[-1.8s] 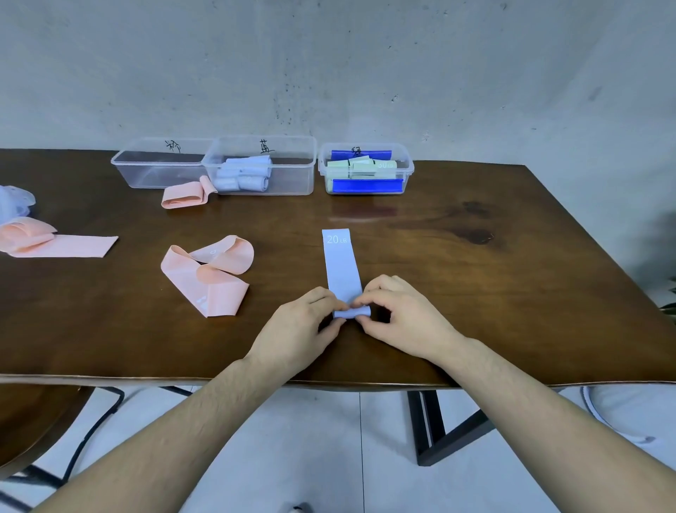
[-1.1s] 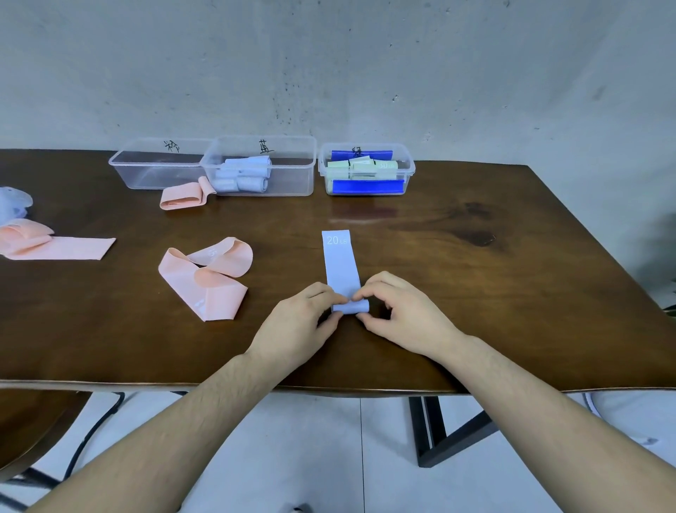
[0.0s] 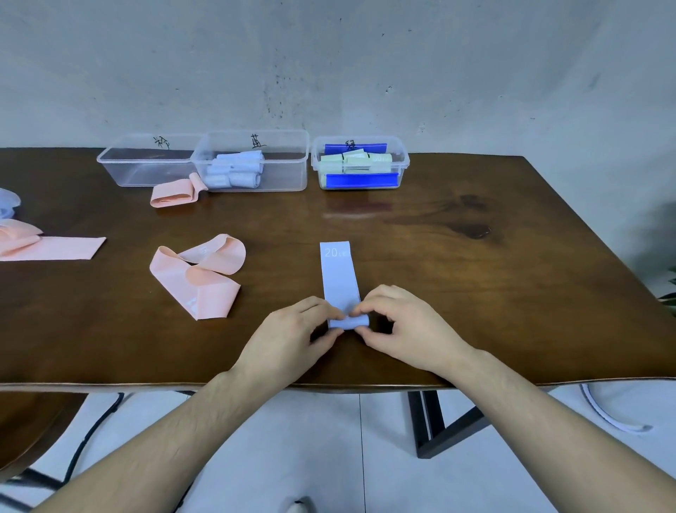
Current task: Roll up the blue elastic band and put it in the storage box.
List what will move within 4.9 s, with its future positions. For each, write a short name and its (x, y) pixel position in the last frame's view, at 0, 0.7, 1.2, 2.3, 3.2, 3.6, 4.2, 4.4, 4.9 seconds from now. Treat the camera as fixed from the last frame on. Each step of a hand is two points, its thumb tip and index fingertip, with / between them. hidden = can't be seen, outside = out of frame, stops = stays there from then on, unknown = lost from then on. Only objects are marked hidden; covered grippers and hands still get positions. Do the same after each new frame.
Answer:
light blue elastic band: (341, 288) (340, 287) (340, 285) (342, 302) (341, 299) (340, 296) (340, 292) stops
left hand: (336, 333)/(341, 319) (335, 332)/(340, 316) (334, 322)/(340, 307) (336, 340)/(340, 325) (335, 330)/(335, 315) (335, 331)/(338, 313) (331, 324)/(336, 306) (331, 315)/(335, 299) (328, 310)/(336, 294)
right hand: (360, 328)/(349, 314) (359, 325)/(349, 311) (357, 319)/(348, 305) (360, 337)/(351, 322) (354, 332)/(345, 312) (355, 326)/(347, 313) (355, 316)/(348, 301) (355, 316)/(347, 298) (357, 309)/(345, 291)

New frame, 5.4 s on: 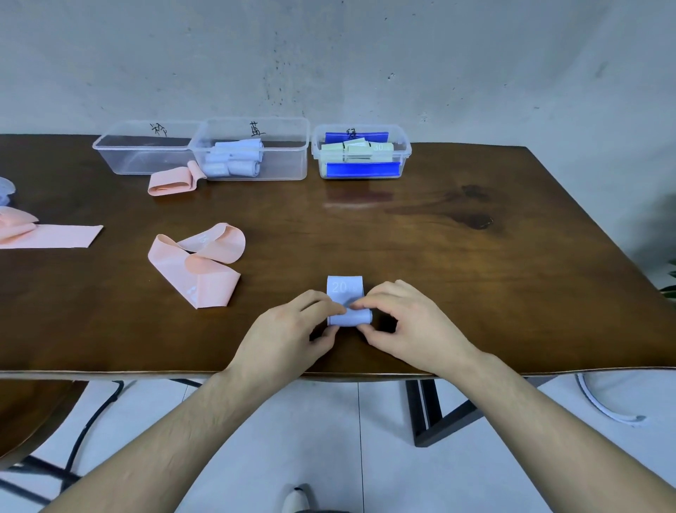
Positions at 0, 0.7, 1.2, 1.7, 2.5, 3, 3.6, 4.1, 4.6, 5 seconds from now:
light blue elastic band: (348, 304) (347, 304) (347, 301) (347, 299) (351, 309) (354, 317) (354, 307) (355, 296) (349, 271) (323, 263)
left hand: (332, 329)/(339, 313) (336, 328)/(342, 307) (336, 316)/(340, 299) (333, 307)/(337, 294) (339, 322)/(343, 303) (343, 329)/(344, 311) (344, 316)/(346, 300) (346, 302)/(350, 280) (341, 271)/(339, 256) (322, 255)/(337, 254)
right hand: (364, 325)/(353, 306) (360, 325)/(353, 312) (358, 317)/(350, 302) (356, 313)/(349, 297) (359, 319)/(354, 304) (363, 332)/(358, 312) (361, 317)/(353, 295) (360, 303)/(355, 285) (346, 284)/(349, 266) (317, 291)/(334, 256)

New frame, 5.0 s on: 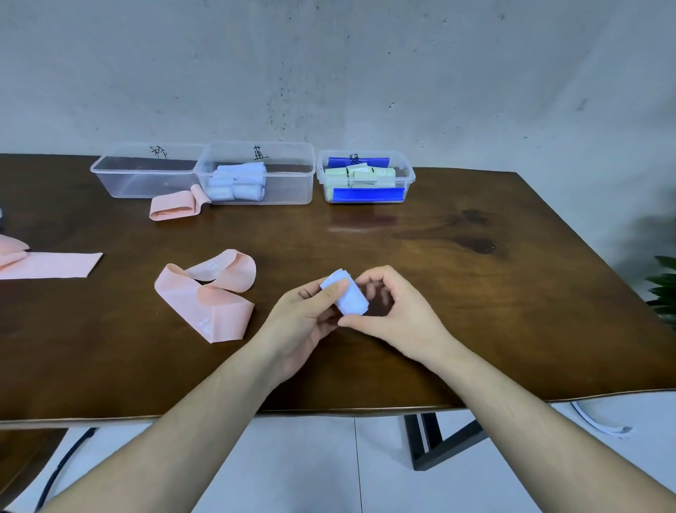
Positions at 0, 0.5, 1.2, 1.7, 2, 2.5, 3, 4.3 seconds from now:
light blue elastic band: (345, 293) (317, 284) (295, 234) (301, 205) (293, 188) (261, 152) (274, 165) (280, 172)
left hand: (346, 285)/(359, 283) (318, 270)/(330, 276) (284, 219)/(304, 231) (302, 187)/(305, 196) (293, 170)/(302, 180) (253, 150)/(257, 143) (264, 157)/(264, 147) (253, 171)/(258, 167)
right hand: (340, 322)/(356, 286) (305, 310)/(300, 257) (279, 254)/(285, 215) (312, 205)/(300, 179) (305, 191)/(298, 173) (261, 154)/(259, 141) (273, 170)/(274, 158) (288, 167)/(286, 160)

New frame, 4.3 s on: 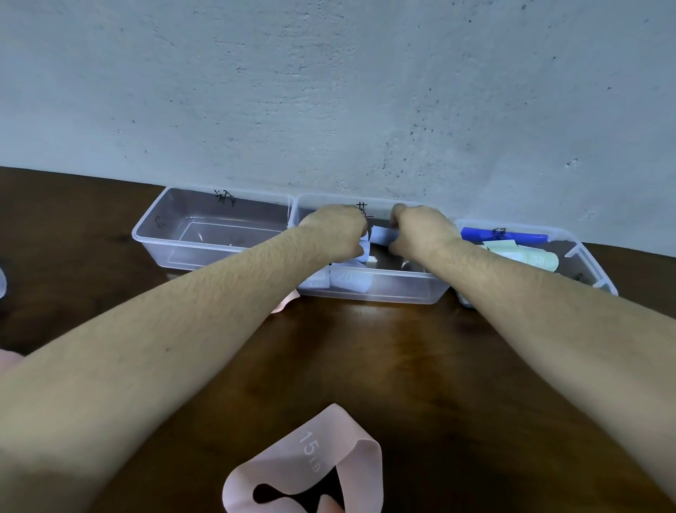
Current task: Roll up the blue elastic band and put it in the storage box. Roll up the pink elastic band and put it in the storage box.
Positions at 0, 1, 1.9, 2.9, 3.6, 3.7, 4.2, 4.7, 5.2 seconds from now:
pink elastic band: (306, 465) (306, 465) (306, 465) outside outside outside outside (418, 437) (439, 450)
left hand: (355, 242)/(358, 231) (355, 240)/(355, 234) (367, 284)/(371, 278) outside unknown
right hand: (404, 238)/(399, 225) (399, 236)/(392, 223) (378, 273)/(375, 273) (421, 498)/(401, 507) unknown

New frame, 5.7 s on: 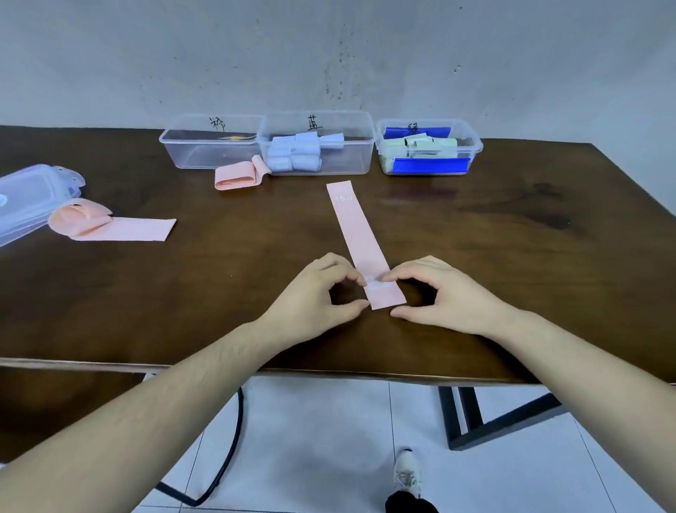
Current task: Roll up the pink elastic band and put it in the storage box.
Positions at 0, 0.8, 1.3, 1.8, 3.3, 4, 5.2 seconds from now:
pink elastic band: (364, 245) (362, 269) (363, 269) (363, 270) (363, 271) (362, 268) (363, 261)
left hand: (364, 305)/(364, 287) (361, 331)/(368, 330) (370, 336)/(370, 329) (368, 333)/(370, 329) (363, 325)/(370, 322) (363, 319)/(369, 312) (363, 307)/(366, 301)
right hand: (393, 311)/(382, 284) (384, 330)/(377, 326) (384, 331)/(378, 326) (382, 334)/(373, 328) (384, 328)/(378, 325) (384, 326)/(371, 314) (379, 310)/(369, 298)

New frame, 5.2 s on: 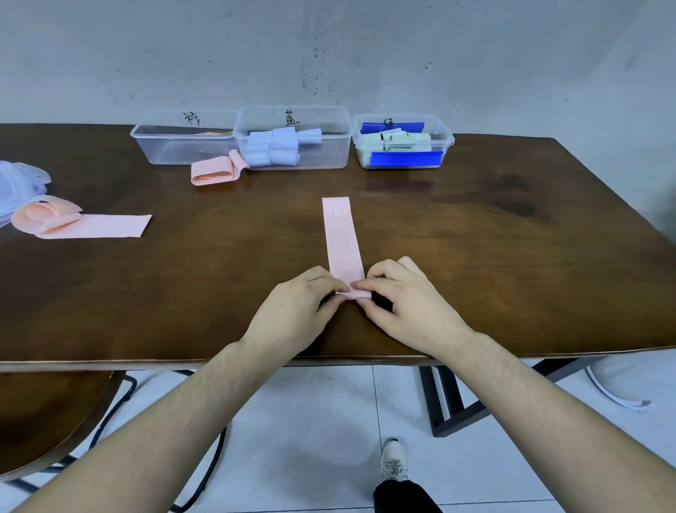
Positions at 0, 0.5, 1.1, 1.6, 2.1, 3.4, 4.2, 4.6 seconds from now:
pink elastic band: (343, 250) (343, 246) (343, 242) (343, 241) (346, 268) (349, 262) (347, 257) (353, 281)
left hand: (345, 293)/(347, 289) (346, 291)/(347, 286) (344, 283)/(347, 274) (344, 275)/(343, 270) (345, 310)/(347, 306) (344, 296)/(348, 286) (345, 290)/(348, 278) (344, 321)/(349, 311)
right hand: (360, 296)/(351, 285) (358, 287)/(348, 281) (359, 283)/(349, 276) (356, 283)/(343, 272) (365, 314)/(356, 302) (366, 302)/(354, 289) (363, 292)/(353, 279) (368, 320)/(357, 307)

